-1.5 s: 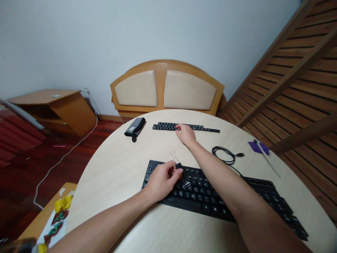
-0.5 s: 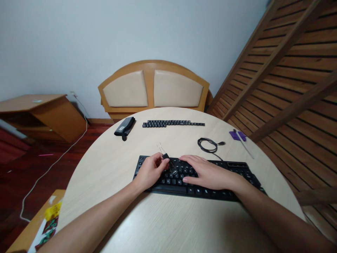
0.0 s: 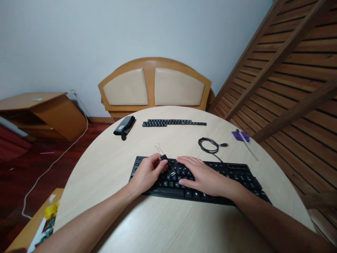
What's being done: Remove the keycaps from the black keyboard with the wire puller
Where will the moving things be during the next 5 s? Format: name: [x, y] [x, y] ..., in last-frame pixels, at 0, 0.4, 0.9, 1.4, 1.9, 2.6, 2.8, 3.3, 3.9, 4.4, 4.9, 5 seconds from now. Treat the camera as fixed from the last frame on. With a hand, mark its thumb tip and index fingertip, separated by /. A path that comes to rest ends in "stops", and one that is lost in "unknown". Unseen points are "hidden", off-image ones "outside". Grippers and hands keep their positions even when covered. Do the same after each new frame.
black binder clip with wire handles: [164, 157] [164, 158] [166, 160] [170, 165] [172, 164] [169, 160] [168, 160] [168, 159] stops
left hand: [167, 160]/[166, 167] [167, 161]/[166, 168] [169, 163]/[169, 169] [173, 168]/[172, 174] [173, 169]/[172, 174] [171, 162]/[171, 169] [172, 163]/[171, 168] [171, 162]/[169, 169] [168, 160]/[169, 165] stops

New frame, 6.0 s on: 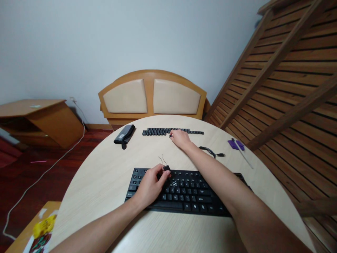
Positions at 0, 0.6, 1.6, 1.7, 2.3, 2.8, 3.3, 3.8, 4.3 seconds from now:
black binder clip with wire handles: [166, 168] [167, 169] [167, 169] [166, 167] [169, 169] [169, 169] [169, 169] [171, 171] [171, 173]
left hand: [169, 170]/[169, 177] [169, 171]/[169, 178] [170, 171]/[169, 176] [170, 170]/[169, 176] [173, 172]/[171, 178] [173, 173]/[171, 180] [174, 174]/[172, 180] [174, 175]/[172, 181] [174, 178]/[172, 185]
right hand: [172, 136]/[171, 135] [170, 134]/[168, 132] [180, 172]/[177, 159] [181, 178]/[177, 168] [184, 181]/[180, 183] [184, 185]/[180, 185] [185, 186]/[180, 185] [183, 193]/[179, 189] [181, 193]/[178, 189]

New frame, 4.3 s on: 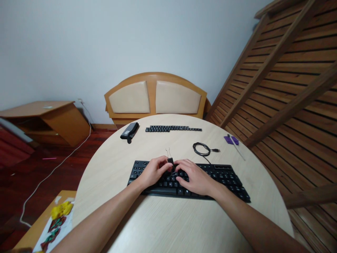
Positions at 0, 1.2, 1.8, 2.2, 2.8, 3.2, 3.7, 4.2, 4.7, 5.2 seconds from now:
black keycap: hidden hidden [175, 172] [176, 173] [173, 173] [176, 156] [174, 133] [172, 130] stops
right hand: [178, 178]/[176, 174] [178, 177]/[175, 172] [177, 176]/[175, 172] [177, 176]/[175, 168] [175, 177]/[173, 173] [177, 158]/[176, 156] [176, 135]/[173, 134] [174, 131]/[172, 130] [173, 131]/[171, 129] [175, 136]/[173, 127]

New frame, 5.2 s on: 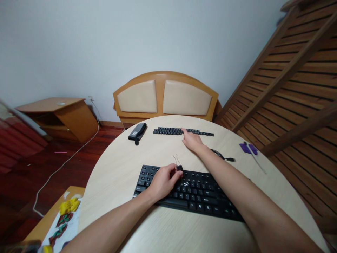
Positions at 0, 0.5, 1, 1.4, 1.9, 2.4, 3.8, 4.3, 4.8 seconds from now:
black binder clip with wire handles: [180, 168] [180, 168] [179, 169] [181, 171] [182, 171] [186, 176] [182, 170] stops
black keyboard: [199, 192] [199, 192] [199, 192] [196, 192] [191, 193] stops
black keycap: hidden hidden hidden hidden hidden hidden [188, 186] [193, 178] [191, 142]
left hand: [182, 172]/[181, 177] [183, 172]/[181, 177] [183, 174]/[183, 179] [185, 175]/[184, 180] [185, 176]/[183, 182] [187, 180]/[184, 186] [186, 174]/[184, 179] stops
right hand: [184, 140]/[182, 131] [197, 175]/[195, 164] [197, 198]/[192, 179] [195, 199]/[192, 185] [190, 200]/[188, 185] [189, 193]/[187, 184] [188, 187]/[188, 186] [192, 179]/[191, 177] [192, 144]/[189, 141]

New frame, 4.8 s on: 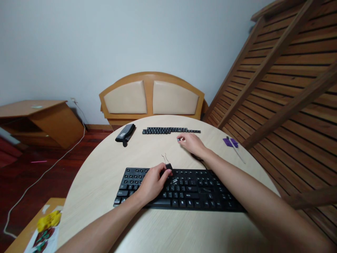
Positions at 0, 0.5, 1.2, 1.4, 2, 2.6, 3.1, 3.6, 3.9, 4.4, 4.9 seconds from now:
black keycap: [179, 140] [173, 132] stops
right hand: [180, 141]/[177, 139] [176, 133]/[173, 132] [174, 133]/[172, 131] [174, 133]/[171, 131] [173, 133]/[170, 131] [173, 133]/[169, 131] [172, 133]/[169, 131] [177, 140]/[174, 134] [181, 157]/[181, 152] [188, 213]/[178, 169] [181, 210]/[174, 168]

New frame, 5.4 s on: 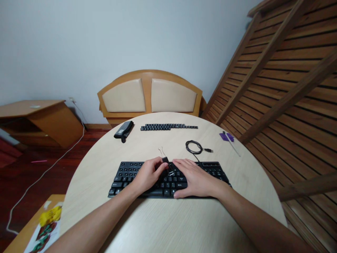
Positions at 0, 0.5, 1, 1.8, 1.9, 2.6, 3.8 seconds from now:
black binder clip with wire handles: [165, 160] [166, 161] [166, 160] [169, 164] [170, 165] [166, 160] [165, 159]
left hand: [168, 163]/[167, 169] [169, 164]/[168, 170] [168, 164]/[167, 169] [170, 167]/[170, 172] [172, 169]/[172, 172] [169, 163]/[170, 169] [168, 161]/[168, 168]
right hand: [176, 198]/[170, 162] [175, 198]/[170, 163] [175, 186]/[174, 173] [176, 181]/[173, 173] [176, 181]/[172, 171] [173, 174]/[172, 172] [172, 177]/[170, 173]

